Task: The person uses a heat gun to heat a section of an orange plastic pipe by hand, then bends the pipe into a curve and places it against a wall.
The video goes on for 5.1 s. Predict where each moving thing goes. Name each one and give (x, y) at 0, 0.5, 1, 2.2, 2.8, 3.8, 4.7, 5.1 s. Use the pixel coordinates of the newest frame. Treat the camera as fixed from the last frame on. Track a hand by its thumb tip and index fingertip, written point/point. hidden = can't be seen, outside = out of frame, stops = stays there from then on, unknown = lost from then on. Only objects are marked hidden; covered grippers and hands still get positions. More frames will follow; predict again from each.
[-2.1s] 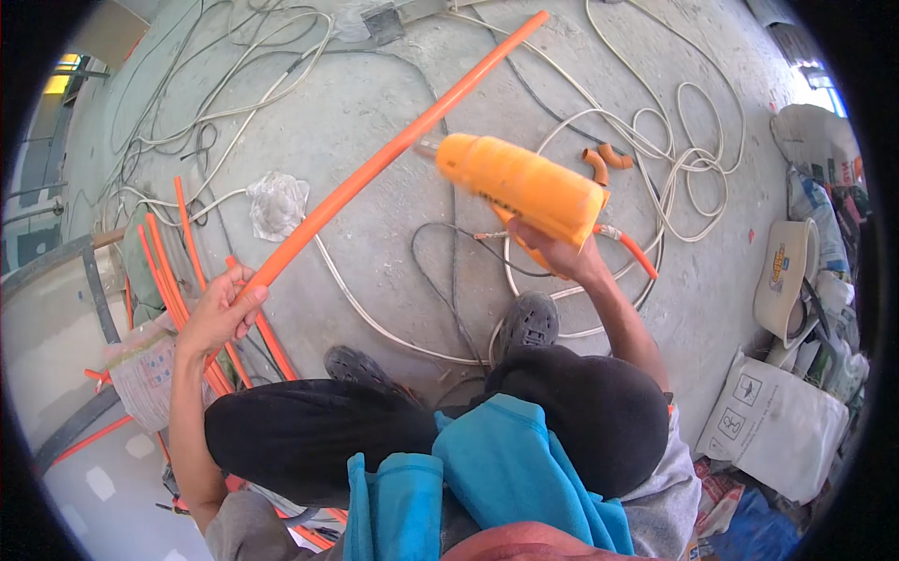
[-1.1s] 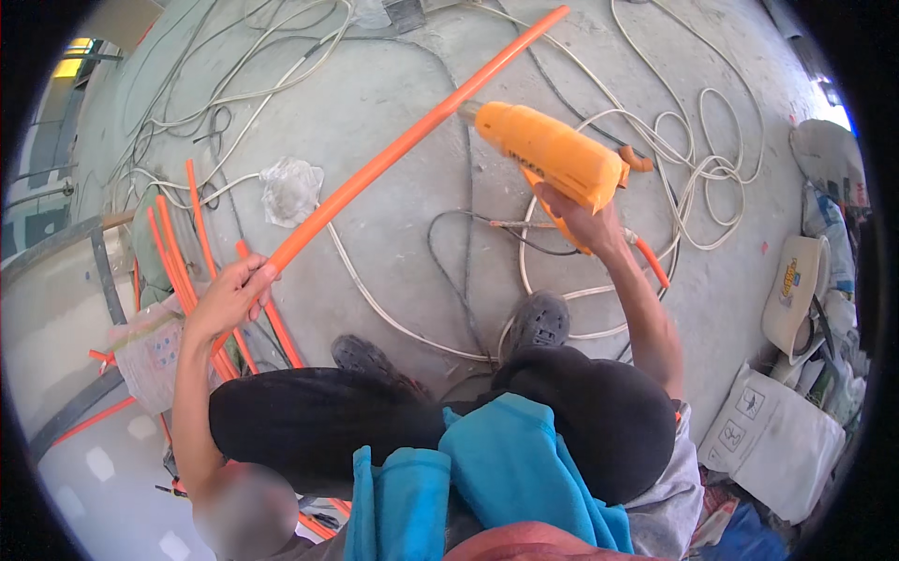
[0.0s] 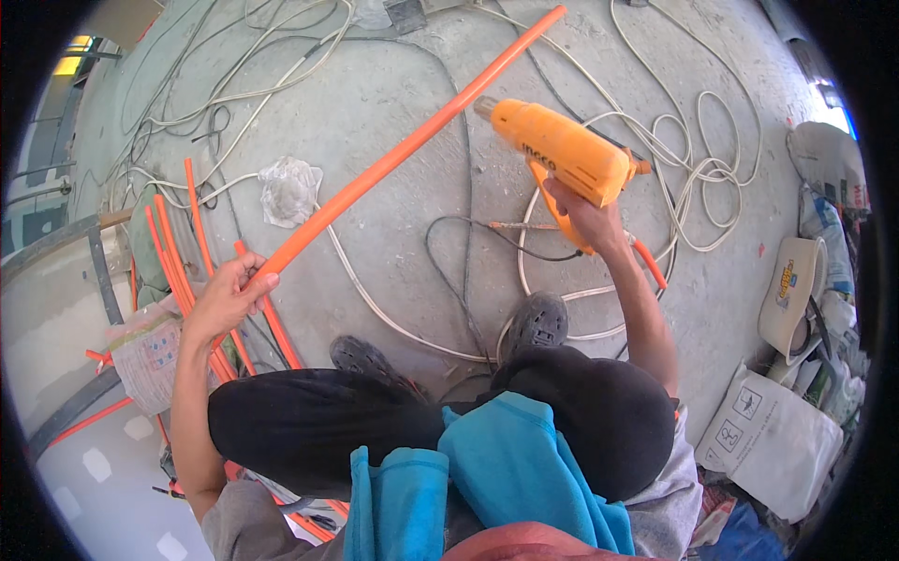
orange plastic pipe: (400, 150) (404, 147) (402, 151) (399, 146) (389, 142) (380, 148) (376, 146) (393, 138)
yellow-orange heat gun: (562, 154) (576, 128) (497, 220) (581, 113) (527, 190) (548, 144) (699, 129) (663, 150)
left hand: (278, 278)/(275, 278) (273, 268)/(275, 281) (282, 279)/(276, 271) (272, 269)/(279, 281) (277, 280)/(274, 275) (272, 281)/(279, 287) (258, 289)/(259, 291) (265, 284)/(265, 285)
right hand: (550, 183)/(557, 174) (561, 154)/(569, 145) (500, 261)/(496, 228) (563, 142)/(568, 136) (521, 226)/(524, 203) (535, 174)/(541, 164) (701, 157)/(678, 133) (639, 190)/(642, 156)

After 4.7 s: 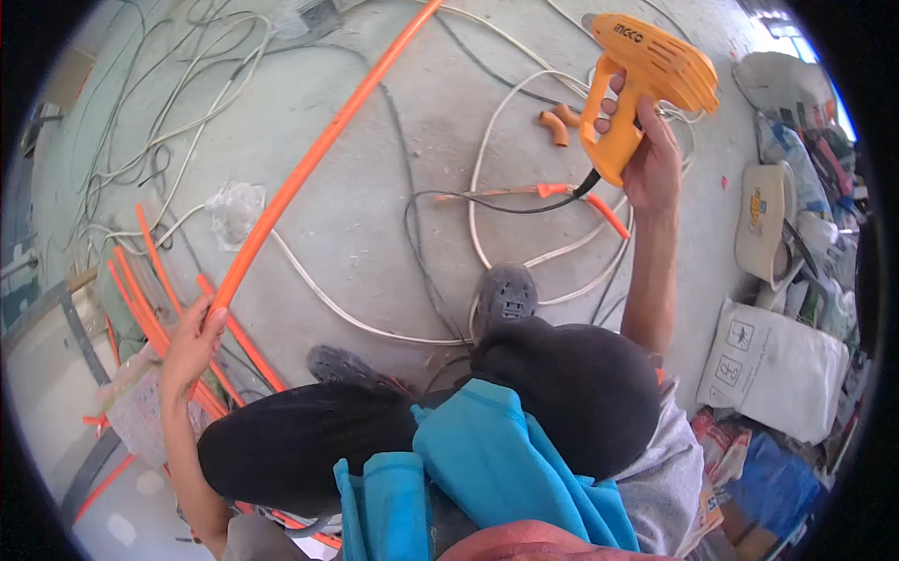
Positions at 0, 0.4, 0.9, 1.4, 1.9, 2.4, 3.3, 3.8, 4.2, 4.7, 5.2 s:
orange plastic pipe: (320, 146) (336, 135) (310, 128) (216, 89) (180, 106) (184, 168) (291, 156) (298, 153) (290, 146) (285, 143) (257, 154)
yellow-orange heat gun: (646, 70) (613, 99) (457, 167) (452, 179) stops
left hand: (227, 309)/(230, 311) (234, 303)/(234, 304) (211, 311)/(209, 312) (154, 302)/(147, 294) (178, 346)/(172, 333) (207, 368)/(204, 357) (282, 317)/(285, 313) (299, 305)/(293, 301) (303, 304)/(297, 301) (306, 301)/(299, 299) (255, 311)/(254, 303)
right hand: (653, 99)/(625, 79) (593, 144)/(592, 110) (498, 211)/(488, 166) (501, 154)/(507, 105) (449, 3)/outside outside (438, 50)/(430, 40) (448, 64)/(448, 55) (437, 68)/(434, 54) (428, 71)/(428, 55) (409, 73)/(408, 60)

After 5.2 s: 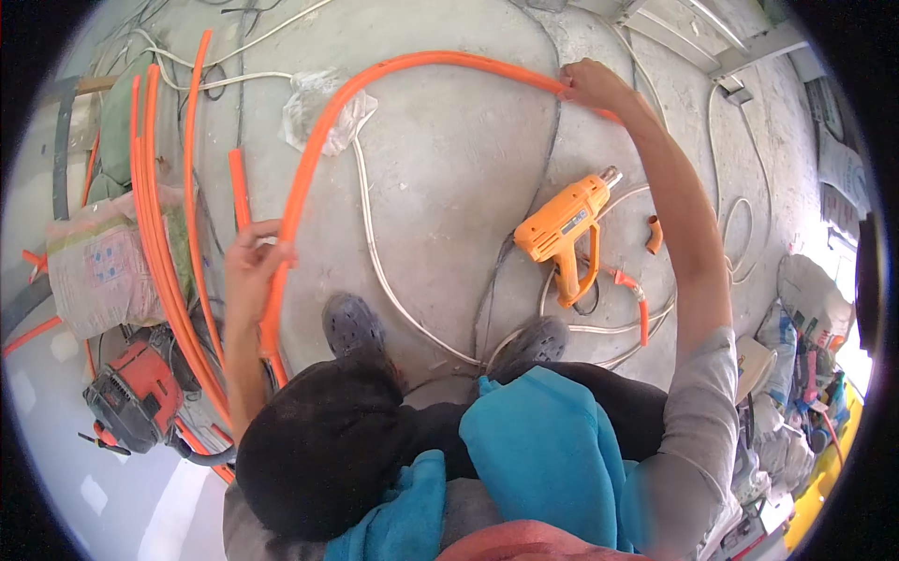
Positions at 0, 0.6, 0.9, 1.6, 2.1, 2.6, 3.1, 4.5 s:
orange plastic pipe: (386, 67) (349, 82) (282, 109) (221, 50) hidden hidden hidden hidden
left hand: (287, 242)/(285, 229) (242, 190)/(246, 145) (161, 183)/(153, 146) unknown
right hand: (566, 96)/(572, 83) (583, 104)/(592, 103) (546, 94)/(551, 88) (545, 103)/(547, 96) (728, 211)/(683, 170) unknown

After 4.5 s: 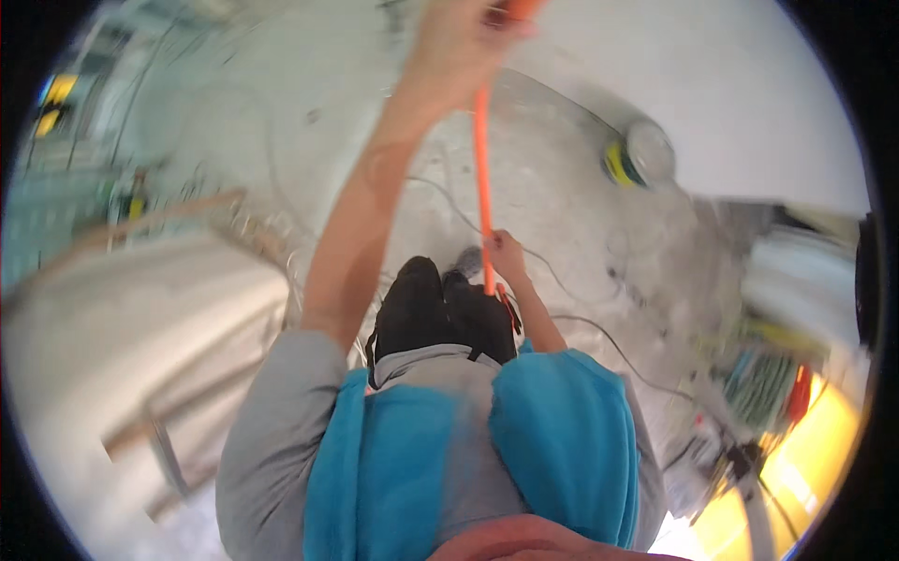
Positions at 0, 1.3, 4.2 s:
orange plastic pipe: (480, 119) (569, 98) (564, 105)
left hand: (535, 27)/(525, 6) (595, 60)/(591, 55) unknown
right hand: (487, 238)/(493, 236) (538, 149)/(542, 151) (547, 150)/(550, 152)

